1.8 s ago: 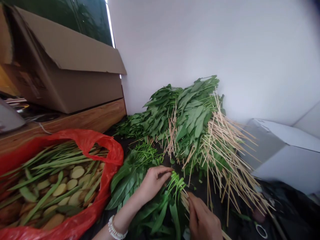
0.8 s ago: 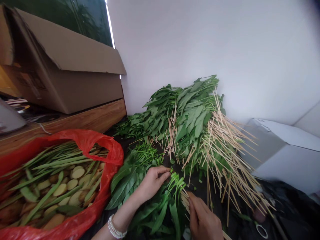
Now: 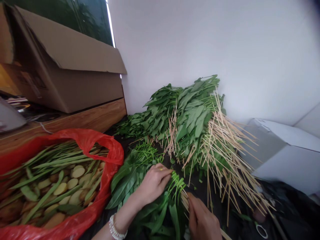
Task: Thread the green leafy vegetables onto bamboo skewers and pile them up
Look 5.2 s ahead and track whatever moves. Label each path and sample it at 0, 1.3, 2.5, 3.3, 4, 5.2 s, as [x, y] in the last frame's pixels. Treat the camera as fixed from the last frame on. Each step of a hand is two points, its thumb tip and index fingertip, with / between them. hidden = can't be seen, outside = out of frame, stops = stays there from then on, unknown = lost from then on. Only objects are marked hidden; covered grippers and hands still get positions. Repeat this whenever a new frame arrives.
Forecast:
bamboo skewer full of leafy greens: [179, 185] [178, 186] [179, 190] [178, 188] [178, 189] [207, 157]
left hand: [171, 175]/[176, 175] [174, 175]/[172, 177] [174, 181]/[172, 179] [170, 175]/[171, 172] [171, 176]/[171, 178] [169, 183]/[168, 155]
right hand: [192, 204]/[186, 195] [191, 205]/[184, 197] [188, 204]/[181, 196] [188, 203]/[181, 196] [188, 204]/[180, 197] [215, 193]/[211, 186]

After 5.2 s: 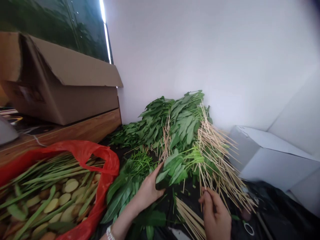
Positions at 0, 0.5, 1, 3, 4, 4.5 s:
bamboo skewer full of leafy greens: [198, 163] [184, 138] [168, 109] [198, 102] stops
left hand: [164, 190]/[163, 162] [160, 188]/[167, 174] [158, 185]/[163, 169] [162, 183]/[167, 176] [160, 175]/[163, 172] [173, 203]/[175, 204]

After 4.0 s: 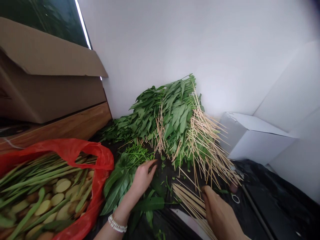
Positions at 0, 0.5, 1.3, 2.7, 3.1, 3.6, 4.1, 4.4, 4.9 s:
leafy green sprig: hidden hidden [152, 188] [150, 201] stops
left hand: [156, 165]/[159, 162] [169, 188]/[171, 189] [166, 167]/[166, 163] [167, 171]/[168, 169] [165, 168]/[165, 165] [165, 169]/[165, 167] [165, 169]/[164, 166] [167, 171]/[165, 168] [167, 172]/[166, 172]
right hand: [207, 197]/[201, 198] [189, 188]/[185, 187] [190, 185]/[186, 177] [191, 190]/[185, 181] [192, 191]/[185, 182] [190, 191]/[184, 182] [189, 192]/[184, 183] stops

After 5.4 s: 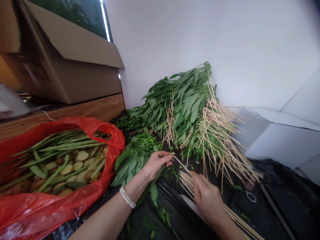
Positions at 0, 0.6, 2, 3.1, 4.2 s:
leafy green sprig: [155, 180] [156, 187] [162, 175] stops
leafy green sprig: hidden hidden hidden [146, 157] [150, 169]
left hand: [175, 156]/[174, 157] [182, 167]/[180, 167] [153, 144]/[156, 138] [156, 146]/[160, 147] [168, 151]/[168, 149]

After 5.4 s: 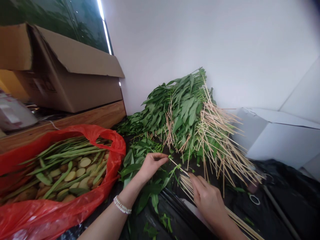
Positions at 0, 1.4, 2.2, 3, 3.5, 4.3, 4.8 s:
leafy green sprig: [165, 182] [172, 195] hidden [178, 199] stops
leafy green sprig: [151, 180] [159, 192] hidden [157, 174] stops
leafy green sprig: hidden hidden [144, 178] [144, 171] [145, 171] [145, 173] [147, 175]
left hand: [169, 159]/[169, 157] [179, 173]/[179, 172] [164, 169]/[165, 167] [168, 160]/[168, 157] [169, 159]/[167, 157] [168, 160]/[168, 158] [167, 156]/[170, 156]

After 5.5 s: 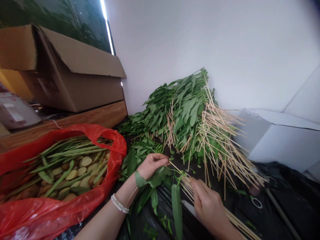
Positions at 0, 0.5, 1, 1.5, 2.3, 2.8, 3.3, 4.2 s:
thin bamboo skewer: [189, 177] [187, 176] [190, 184] [190, 178] stops
leafy green sprig: [177, 201] [174, 201] [173, 209] [176, 204] [177, 202] stops
leafy green sprig: [158, 176] [154, 184] [161, 184] [161, 183] [158, 186] stops
leafy green sprig: [150, 180] [157, 188] [164, 201] [165, 195] [166, 188] stops
left hand: [168, 160]/[169, 160] [176, 168]/[176, 167] [160, 159]/[165, 155] [162, 154]/[165, 147] [167, 156]/[170, 157] [170, 161]/[168, 158] [169, 160]/[169, 157] [169, 158]/[169, 158]
right hand: [197, 188]/[188, 181] [195, 187]/[187, 180] [197, 193]/[192, 192] [196, 188]/[191, 186] [196, 186]/[191, 181] [196, 187]/[189, 180] stops

